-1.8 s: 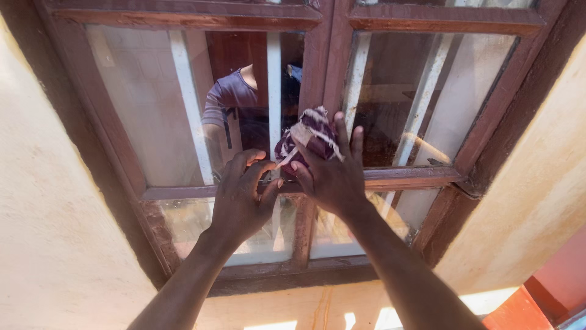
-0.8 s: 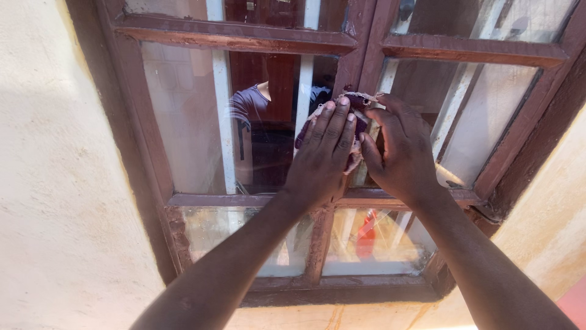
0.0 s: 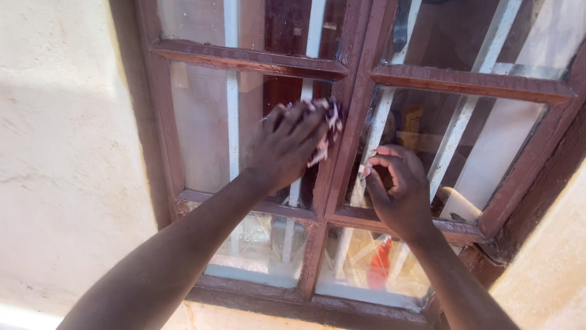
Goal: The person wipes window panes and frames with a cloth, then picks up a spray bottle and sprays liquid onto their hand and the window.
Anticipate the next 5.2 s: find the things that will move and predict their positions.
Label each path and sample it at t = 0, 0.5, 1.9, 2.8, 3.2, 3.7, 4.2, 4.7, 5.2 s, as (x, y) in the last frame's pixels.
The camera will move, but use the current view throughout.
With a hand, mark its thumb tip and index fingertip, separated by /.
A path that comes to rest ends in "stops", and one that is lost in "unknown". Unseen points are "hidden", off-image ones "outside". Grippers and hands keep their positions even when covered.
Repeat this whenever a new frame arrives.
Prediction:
purple and white striped cloth: (316, 126) (325, 144) (276, 207) (291, 146) (283, 81) (279, 77) (267, 85) (244, 78) (204, 79)
left hand: (312, 154)/(326, 120) (319, 169)/(332, 141) (273, 201)/(280, 200) (278, 127)/(268, 86) (279, 99)/(261, 35) (214, 101)/(206, 59) (177, 74)/(166, 44) (139, 60)/(124, 22) (96, 51)/(68, 12)
right hand: (369, 170)/(374, 160) (362, 169)/(361, 153) (308, 148)/(306, 147) (339, 112)/(338, 109) (312, 68)/(315, 64) (253, 77)/(275, 33) (259, 74)/(268, 50) (207, 71)/(206, 27) (156, 79)/(147, 37)

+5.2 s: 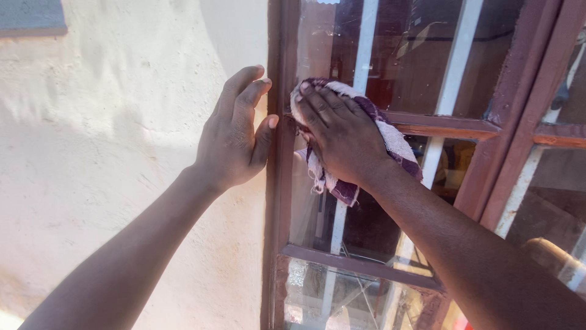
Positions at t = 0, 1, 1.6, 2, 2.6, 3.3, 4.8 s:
purple and white striped cloth: (353, 138) (339, 140) (422, 151) (396, 114) (450, 71) (449, 62) outside
left hand: (275, 116)/(264, 81) (286, 148)/(275, 115) (320, 154)/(307, 127) (351, 147)/(339, 124) (345, 149)/(333, 121) (361, 145)/(358, 112) (344, 107)/(328, 72)
right hand: (302, 137)/(299, 95) (303, 135)/(298, 102) (378, 142)/(405, 97) (350, 115)/(354, 68) (434, 48)/(459, 21) (399, 81)/(455, 48) (382, 9)/outside

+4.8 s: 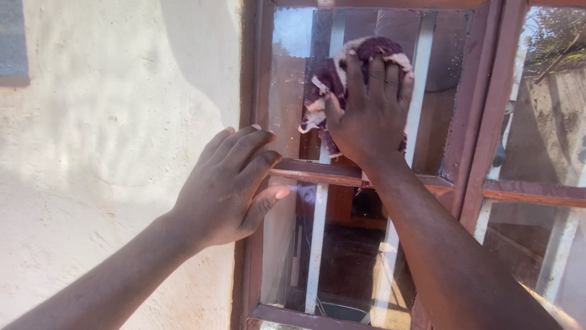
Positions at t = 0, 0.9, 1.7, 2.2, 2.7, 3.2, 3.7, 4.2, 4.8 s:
purple and white striped cloth: (357, 92) (435, 134) (487, 141) (498, 173) (484, 193) (489, 215) outside outside outside
left hand: (287, 192)/(274, 155) (375, 236)/(363, 197) (404, 251)/(392, 206) (430, 256)/(409, 215) (429, 266)/(406, 231) (490, 271)/(467, 227) (505, 279)/(478, 236) (517, 298)/(490, 250) (490, 309)/(467, 263)
right hand: (330, 98)/(355, 54) (426, 144)/(433, 100) (465, 151)/(487, 108) (470, 189)/(505, 145) (460, 217)/(498, 177) (465, 257)/(477, 206) (568, 255)/outside (585, 231)/outside (568, 259)/outside

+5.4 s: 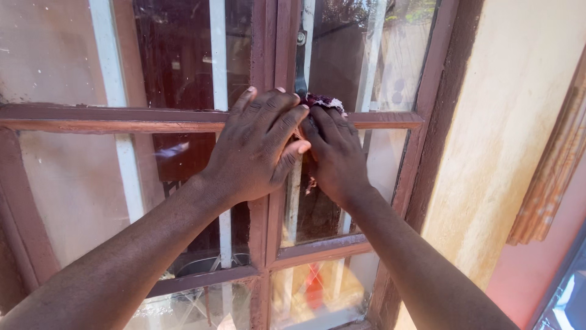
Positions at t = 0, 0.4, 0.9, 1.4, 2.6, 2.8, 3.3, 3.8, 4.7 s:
purple and white striped cloth: (324, 115) (330, 123) (306, 113) (302, 89) (271, 51) (270, 27) (296, 68) (344, 32) (333, 44)
left hand: (305, 147)/(300, 109) (279, 145)/(268, 115) (275, 142)/(260, 115) (267, 142)/(256, 99) (206, 86)/(188, 48) (200, 81)/(181, 42) (249, 78)/(234, 48) (269, 89)/(260, 49) (291, 69)/(288, 36)
right hand: (311, 145)/(303, 115) (323, 132)/(316, 114) (293, 130)/(293, 97) (271, 94)/(291, 47) (239, 52)/(249, 0) (241, 29)/outside (266, 79)/(267, 37) (323, 11)/outside (316, 27)/outside

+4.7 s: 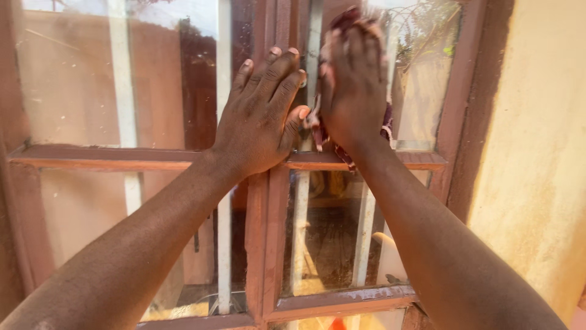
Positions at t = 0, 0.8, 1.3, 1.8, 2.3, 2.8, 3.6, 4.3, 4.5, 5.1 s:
purple and white striped cloth: (353, 78) (434, 93) (455, 140) (432, 175) (404, 179) (420, 242) (403, 293) outside outside outside
left hand: (302, 108)/(299, 73) (352, 146)/(345, 119) (381, 205)/(376, 181) (380, 247)/(374, 223) (351, 278)/(344, 257) (313, 312)/(304, 289) outside outside outside outside
right hand: (333, 61)/(350, 27) (414, 98)/(426, 66) (441, 143)/(457, 117) (403, 186)/(433, 155) (381, 202)/(399, 171) (390, 240)/(420, 222) (380, 314)/(397, 292) outside outside outside

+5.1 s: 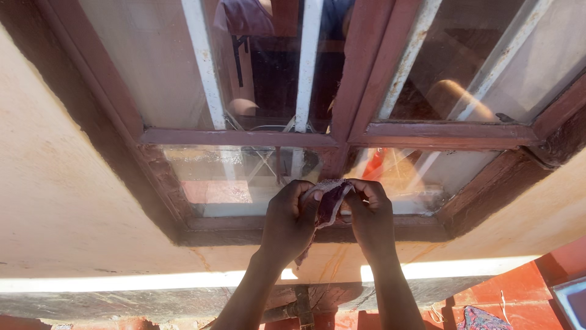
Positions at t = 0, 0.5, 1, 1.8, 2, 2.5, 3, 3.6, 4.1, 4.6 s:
purple and white striped cloth: (328, 204) (280, 214) (256, 206) (253, 216) (251, 229) (282, 205) (297, 148) (256, 149) (239, 154) (200, 153)
left hand: (317, 198)/(318, 201) (267, 192)/(268, 182) (251, 198)/(238, 170) (258, 211)/(255, 187) (254, 210)/(251, 186) (228, 160)/(201, 131) (241, 174)/(219, 134) (192, 190)/(174, 170) (166, 195)/(153, 177) (143, 198)/(140, 182)
right hand: (347, 191)/(345, 185) (308, 216)/(307, 189) (262, 210)/(271, 184) (250, 227)/(260, 188) (255, 221)/(257, 214) (298, 190)/(294, 188) (296, 163)/(297, 145) (250, 172)/(248, 142) (237, 176)/(227, 149) (195, 177)/(184, 144)

